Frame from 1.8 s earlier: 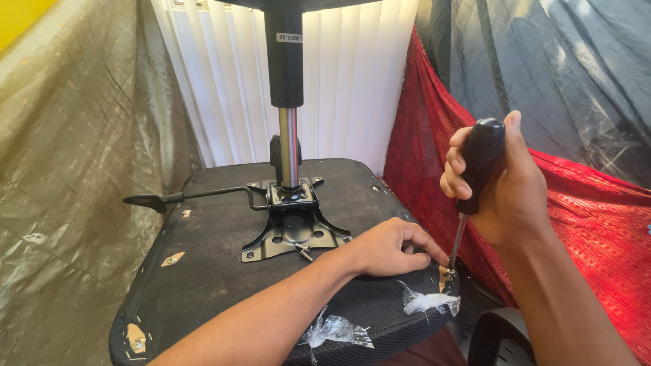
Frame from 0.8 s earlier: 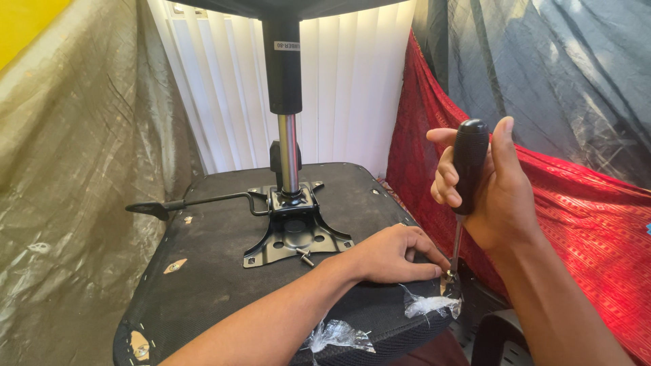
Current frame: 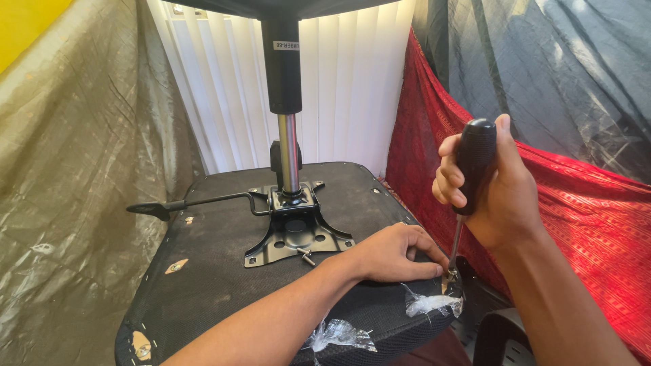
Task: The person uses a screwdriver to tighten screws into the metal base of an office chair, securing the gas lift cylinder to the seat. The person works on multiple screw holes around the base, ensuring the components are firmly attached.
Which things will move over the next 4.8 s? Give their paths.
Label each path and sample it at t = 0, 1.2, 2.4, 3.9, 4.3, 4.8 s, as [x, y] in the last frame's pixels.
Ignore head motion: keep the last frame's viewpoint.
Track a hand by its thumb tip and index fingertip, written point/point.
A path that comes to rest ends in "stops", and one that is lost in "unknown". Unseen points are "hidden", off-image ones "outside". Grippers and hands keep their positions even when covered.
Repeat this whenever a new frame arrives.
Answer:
right hand: [512, 114]/[444, 150] [517, 118]/[446, 147] [502, 124]/[457, 139] [522, 117]/[444, 131] [509, 115]/[446, 139] [535, 116]/[459, 141]

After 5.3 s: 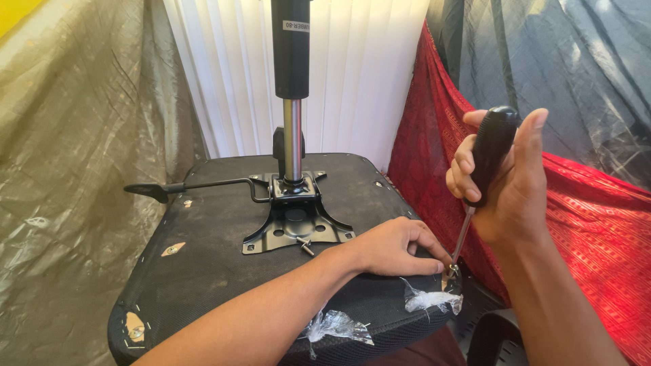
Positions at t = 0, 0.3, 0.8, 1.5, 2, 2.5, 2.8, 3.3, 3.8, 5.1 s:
left hand: [438, 269]/[449, 264] [439, 270]/[449, 265] [436, 270]/[449, 264] [448, 271]/[455, 263] [441, 270]/[448, 263] [438, 269]/[447, 263] [439, 269]/[448, 264] [432, 258]/[447, 255] [419, 235]/[430, 228] [394, 222]/[389, 211]
right hand: [550, 116]/[471, 132] [547, 112]/[460, 130] [544, 111]/[466, 121] [551, 112]/[489, 127] [551, 108]/[468, 119] [553, 114]/[480, 132] [559, 111]/[478, 131] [557, 113]/[478, 132] [546, 114]/[479, 126] [544, 112]/[470, 130]

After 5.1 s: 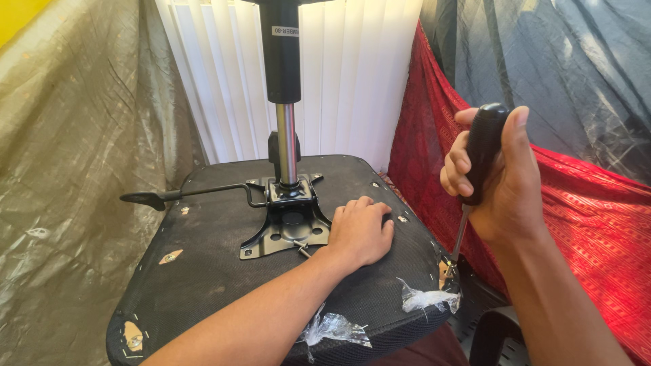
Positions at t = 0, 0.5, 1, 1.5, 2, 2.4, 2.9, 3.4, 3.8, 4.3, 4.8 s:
left hand: [391, 223]/[387, 211] [392, 223]/[386, 211] [392, 223]/[387, 211] [392, 223]/[387, 211] [393, 224]/[387, 211] [393, 224]/[388, 211] [410, 236]/[413, 227] [441, 275]/[445, 263] stops
right hand: [535, 109]/[463, 128] [552, 111]/[463, 134] [539, 106]/[465, 130] [540, 112]/[473, 132] [531, 117]/[474, 134] [535, 112]/[471, 135] [546, 108]/[466, 135] [540, 105]/[458, 125] [533, 104]/[452, 124] [534, 108]/[455, 128] [535, 113]/[462, 125]

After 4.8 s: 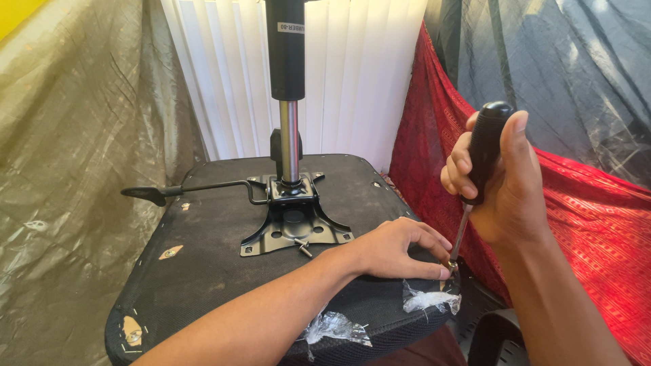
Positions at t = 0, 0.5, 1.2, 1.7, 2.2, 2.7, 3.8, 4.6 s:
left hand: [442, 278]/[445, 267] [443, 277]/[446, 267] [422, 262]/[448, 265] stops
right hand: [542, 116]/[468, 126] [536, 112]/[466, 131] [540, 106]/[456, 133] [537, 105]/[459, 130] [533, 104]/[457, 124] [532, 104]/[452, 120] [546, 106]/[470, 122] [544, 105]/[478, 127]

